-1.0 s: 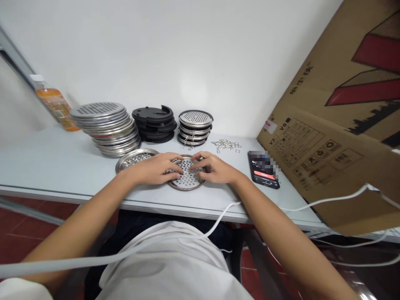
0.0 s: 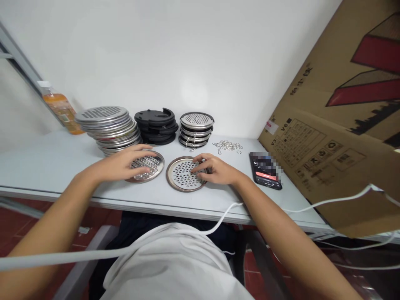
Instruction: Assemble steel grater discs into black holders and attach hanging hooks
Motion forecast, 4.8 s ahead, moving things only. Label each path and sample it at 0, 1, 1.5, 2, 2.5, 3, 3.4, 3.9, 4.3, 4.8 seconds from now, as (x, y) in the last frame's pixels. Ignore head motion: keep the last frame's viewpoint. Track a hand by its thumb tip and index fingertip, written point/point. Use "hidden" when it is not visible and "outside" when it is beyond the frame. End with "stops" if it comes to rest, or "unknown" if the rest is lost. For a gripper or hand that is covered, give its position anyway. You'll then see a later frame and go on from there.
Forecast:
shiny perforated steel disc: (144, 167) (146, 167) (146, 167) (147, 168) (147, 169) (146, 172) (146, 171) (143, 172) (146, 171) (158, 143)
left hand: (150, 171)/(157, 156) (155, 174)/(161, 157) (157, 173)/(162, 158) (156, 172)/(161, 158) (154, 168)/(160, 155) (165, 167)/(168, 151) (165, 166)/(168, 152) (149, 190)/(159, 153) (154, 182)/(161, 154) (152, 134)/(170, 122)
right hand: (198, 176)/(190, 173) (199, 169)/(192, 166) (199, 167)/(193, 165) (198, 167)/(193, 164) (198, 167)/(193, 165) (198, 165)/(193, 162) (199, 162)/(194, 157) (207, 150)/(205, 140) (207, 148)/(205, 142) (202, 156)/(201, 146)

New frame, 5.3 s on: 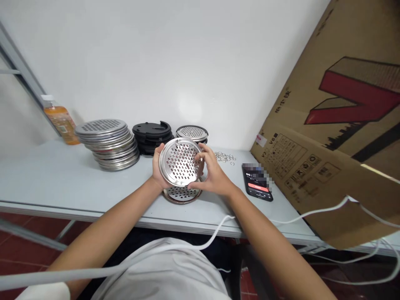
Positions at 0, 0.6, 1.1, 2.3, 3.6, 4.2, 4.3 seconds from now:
shiny perforated steel disc: (181, 163) (186, 165) (185, 172) (184, 183) stops
left hand: (166, 143)/(190, 144) (172, 147)/(187, 145) (171, 188)/(179, 148) (171, 204)/(179, 156) (171, 205)/(180, 159) unknown
right hand: (188, 189)/(195, 161) (193, 190)/(200, 162) (196, 194)/(195, 159) (195, 203)/(188, 167) stops

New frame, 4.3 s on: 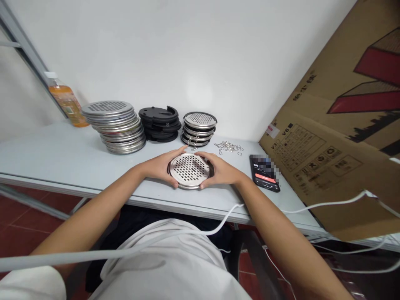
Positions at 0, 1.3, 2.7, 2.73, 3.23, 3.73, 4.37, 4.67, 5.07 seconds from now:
black round holder: (158, 113) (158, 113) (158, 113) (158, 113) (158, 113) (155, 115) (150, 113) (154, 108) (151, 108)
left hand: (177, 189)/(186, 145) (177, 189)/(185, 147) (176, 191)/(188, 155) (176, 191)/(188, 155) (178, 189)/(187, 155) (179, 189)/(188, 156) (180, 190)/(193, 155) stops
right hand: (201, 190)/(194, 153) (201, 191)/(193, 155) (203, 192)/(193, 149) (203, 191)/(192, 149) (170, 121)/(171, 112) (162, 127)/(168, 118) (145, 124)/(148, 117) (145, 111)/(151, 109) (144, 110)/(147, 109)

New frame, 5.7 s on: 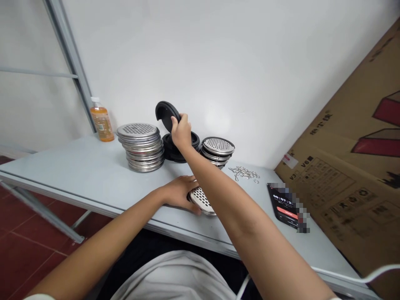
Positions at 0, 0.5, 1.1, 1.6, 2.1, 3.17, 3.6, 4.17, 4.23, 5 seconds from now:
shiny perforated steel disc: (204, 199) (212, 195) (199, 175) (211, 180) (214, 186) (216, 190) (210, 192) (211, 187) (213, 190) (217, 194)
black round holder: (169, 117) (269, 118) (249, 172) (235, 176) (230, 189) (227, 193) (219, 197) (220, 190) (223, 193) (229, 198)
left hand: (200, 216)/(212, 183) (208, 198)/(203, 173) (194, 172)/(191, 166) (203, 172)/(195, 163) (206, 173)/(198, 163) (210, 178)/(203, 166) (206, 178)/(199, 167) (202, 195)/(195, 174) (202, 210)/(198, 182) (269, 289)/(292, 278)
right hand: (173, 116)/(175, 116) (293, 124)/(287, 124) (258, 180)/(267, 170) (233, 188)/(235, 173) (242, 177)/(225, 174) (239, 180)/(222, 175) (232, 188)/(221, 188) (236, 178)/(238, 175) (237, 181)/(237, 177) (247, 192)/(240, 188)

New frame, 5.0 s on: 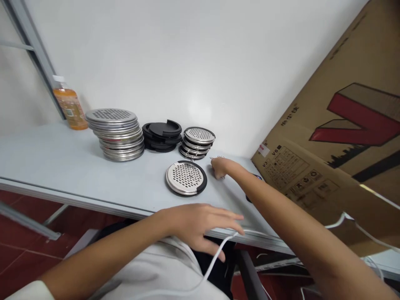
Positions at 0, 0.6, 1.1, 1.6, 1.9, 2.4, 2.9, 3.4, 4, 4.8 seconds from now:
small metal hook: hidden hidden (210, 163) hidden hidden hidden (197, 152) (191, 147) (195, 149) (195, 152)
small metal ring clip: hidden hidden hidden hidden hidden hidden (208, 151) (202, 149) (198, 148) (198, 150)

